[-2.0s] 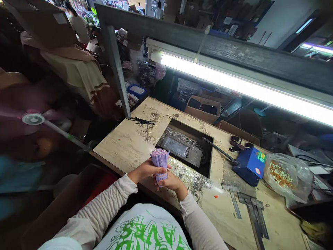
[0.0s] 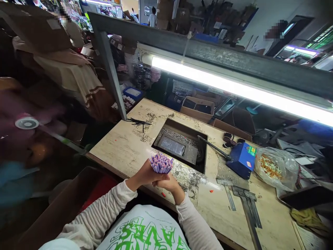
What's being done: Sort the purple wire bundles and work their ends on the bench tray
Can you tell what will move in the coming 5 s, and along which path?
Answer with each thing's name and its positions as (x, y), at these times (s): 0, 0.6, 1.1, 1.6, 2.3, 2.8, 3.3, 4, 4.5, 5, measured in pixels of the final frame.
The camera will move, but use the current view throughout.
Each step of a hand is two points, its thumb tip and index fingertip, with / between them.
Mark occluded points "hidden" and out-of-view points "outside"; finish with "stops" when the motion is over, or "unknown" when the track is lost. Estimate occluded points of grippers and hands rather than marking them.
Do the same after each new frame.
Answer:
purple wire bundle with stripped tips: (162, 165) (150, 158) (149, 157) (149, 155) (153, 160) (148, 154) (157, 152) (177, 145) (176, 143) (176, 142)
left hand: (169, 178)/(167, 173) (158, 165)/(157, 160) (156, 164)/(154, 160) (157, 162)/(155, 160) (158, 159)/(160, 156) (154, 161)/(153, 156) (164, 151)/(165, 149) (138, 155)/(137, 149) stops
right hand: (155, 183)/(155, 184) (156, 172)/(156, 164) (159, 168)/(160, 166) (155, 169)/(158, 162) (159, 163)/(151, 167) (159, 164)/(158, 163) (169, 156)/(164, 156) (181, 140)/(183, 143) (178, 139)/(180, 140) (177, 139)/(179, 139)

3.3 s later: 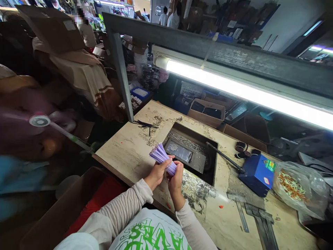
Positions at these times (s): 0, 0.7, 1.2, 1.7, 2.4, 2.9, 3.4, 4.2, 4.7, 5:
purple wire bundle with stripped tips: (164, 160) (185, 152) (183, 149) (183, 148) (187, 146) (182, 149) (160, 163) (166, 164) (175, 177) (176, 177)
left hand: (172, 160)/(173, 157) (144, 160)/(143, 154) (144, 160)/(144, 155) (144, 160)/(143, 156) (144, 160)/(143, 156) (147, 161)/(144, 155) (169, 170)/(168, 158) (174, 176)/(171, 168) (186, 192)/(183, 181) (185, 192)/(181, 183)
right hand: (177, 165)/(171, 164) (190, 148)/(191, 150) (185, 146)/(188, 146) (185, 145)/(187, 145) (187, 145)/(190, 146) (189, 150)/(189, 151) (175, 167)/(168, 166) (161, 178)/(162, 167) (166, 190)/(161, 184) (166, 192)/(162, 184)

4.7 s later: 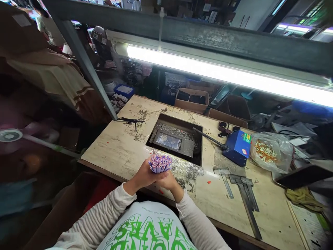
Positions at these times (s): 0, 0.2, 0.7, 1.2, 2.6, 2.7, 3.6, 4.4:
purple wire bundle with stripped tips: (160, 164) (162, 164) (160, 166) (150, 160) (165, 167) (165, 167) (167, 172) (187, 192)
left hand: (169, 174)/(167, 166) (169, 175)/(165, 168) (169, 169)/(164, 164) (157, 161)/(156, 157) (171, 179)/(168, 173) (171, 179)/(167, 174) unknown
right hand: (155, 178)/(149, 173) (155, 179)/(150, 173) (155, 182)/(152, 182) (155, 173)/(152, 168) (156, 183)/(151, 178) (156, 183)/(150, 179) (149, 193)/(151, 194) (171, 206)/(172, 200)

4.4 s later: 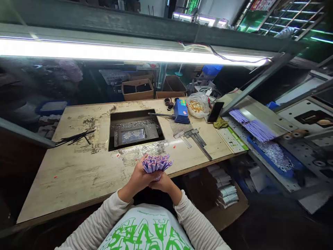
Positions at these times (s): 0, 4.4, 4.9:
purple wire bundle: (260, 131) (240, 110) (257, 106)
right hand: (151, 185)/(149, 180) (249, 111)/(250, 108) (262, 111)/(266, 107)

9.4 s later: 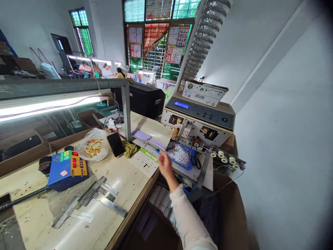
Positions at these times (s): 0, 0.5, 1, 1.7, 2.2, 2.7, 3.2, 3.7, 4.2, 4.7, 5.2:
right hand: (158, 158)/(159, 153) outside unknown

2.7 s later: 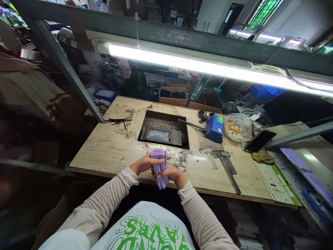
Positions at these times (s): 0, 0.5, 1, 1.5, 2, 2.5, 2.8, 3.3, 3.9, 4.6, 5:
purple wire bundle: (160, 167) (153, 160) (144, 149) (140, 154) (131, 154) (126, 146) (129, 145) (128, 146) stops
left hand: (164, 161)/(169, 157) (157, 154)/(158, 151) (152, 147)/(147, 144) (144, 152)/(146, 149) (136, 151)/(137, 146) (134, 146)/(133, 145) (134, 148)/(131, 141) (133, 149)/(130, 141) (134, 150)/(131, 143) (134, 151)/(131, 145) (132, 146)/(131, 143)
right hand: (158, 177)/(154, 173) (154, 167)/(151, 161) (145, 160)/(147, 153) (137, 169)/(135, 164) (130, 167)/(131, 162) (127, 157)/(131, 143) (130, 155)/(128, 143) (127, 155)/(129, 132) (129, 153)/(119, 138) (129, 154)/(120, 138) (130, 149)/(136, 129)

